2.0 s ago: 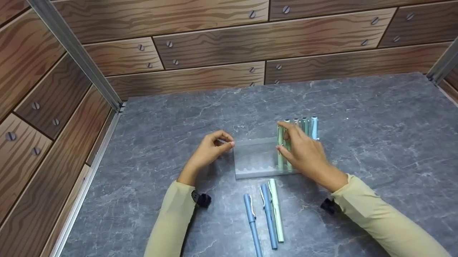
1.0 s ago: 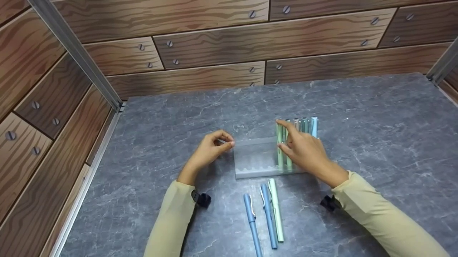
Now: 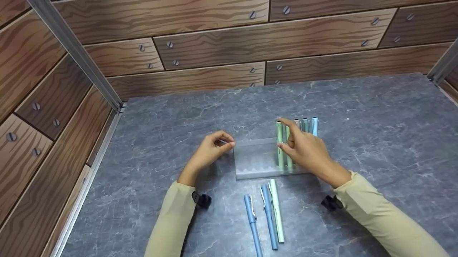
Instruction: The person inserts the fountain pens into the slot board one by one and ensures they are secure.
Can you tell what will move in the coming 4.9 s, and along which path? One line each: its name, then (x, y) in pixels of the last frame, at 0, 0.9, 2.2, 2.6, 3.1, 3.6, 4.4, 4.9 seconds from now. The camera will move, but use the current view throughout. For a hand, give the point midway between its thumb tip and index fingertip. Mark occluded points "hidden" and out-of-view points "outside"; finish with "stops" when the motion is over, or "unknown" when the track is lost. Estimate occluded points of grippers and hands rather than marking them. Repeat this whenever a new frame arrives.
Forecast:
right hand: (283, 136) (280, 160) (276, 190) unknown

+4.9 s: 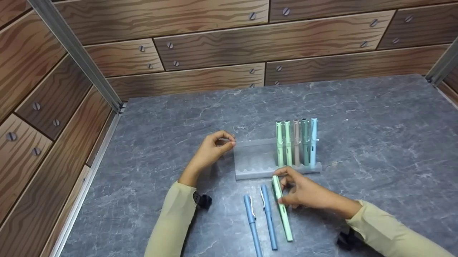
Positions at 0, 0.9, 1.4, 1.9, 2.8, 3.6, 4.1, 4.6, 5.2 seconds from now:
light green fountain pen: (283, 208) (286, 190) (285, 178) (283, 165) (278, 145) (274, 144) (273, 146) stops
right hand: (281, 189) (286, 173) (286, 162) (286, 151) (284, 134) (279, 135) (279, 138) (279, 141) (279, 142)

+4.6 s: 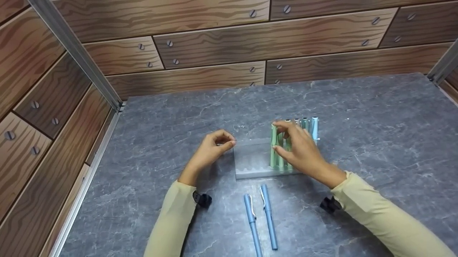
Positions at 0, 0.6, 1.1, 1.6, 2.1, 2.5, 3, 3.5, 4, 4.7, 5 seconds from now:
right hand: (279, 140) (280, 141) (279, 140) (276, 139) (276, 137) (276, 137) (277, 145) (270, 167) (268, 186) (266, 194) (266, 195)

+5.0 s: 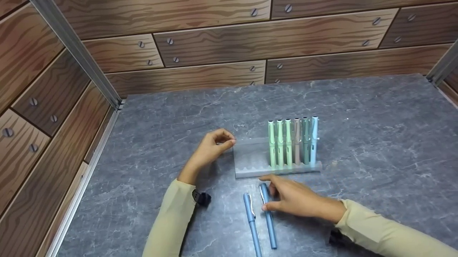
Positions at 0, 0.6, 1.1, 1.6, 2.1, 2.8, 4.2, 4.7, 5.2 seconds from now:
blue fountain pen: (268, 216) (268, 216) (269, 216) (273, 216) (275, 213) (276, 207) (278, 189) (275, 183) (271, 176)
right hand: (266, 194) (266, 195) (267, 196) (268, 197) (269, 194) (271, 187) (273, 171) (271, 164) (267, 159)

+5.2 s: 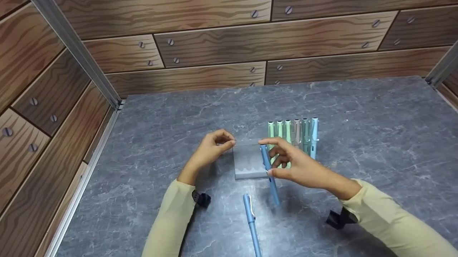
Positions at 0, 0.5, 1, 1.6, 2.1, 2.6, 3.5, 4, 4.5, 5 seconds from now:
blue fountain pen: (270, 177) (269, 172) (266, 163) (267, 152) (267, 146) (265, 147) (266, 150) stops
right hand: (267, 160) (266, 156) (267, 149) (269, 140) (269, 137) (269, 139) (270, 144) (267, 145) (266, 144) (265, 141)

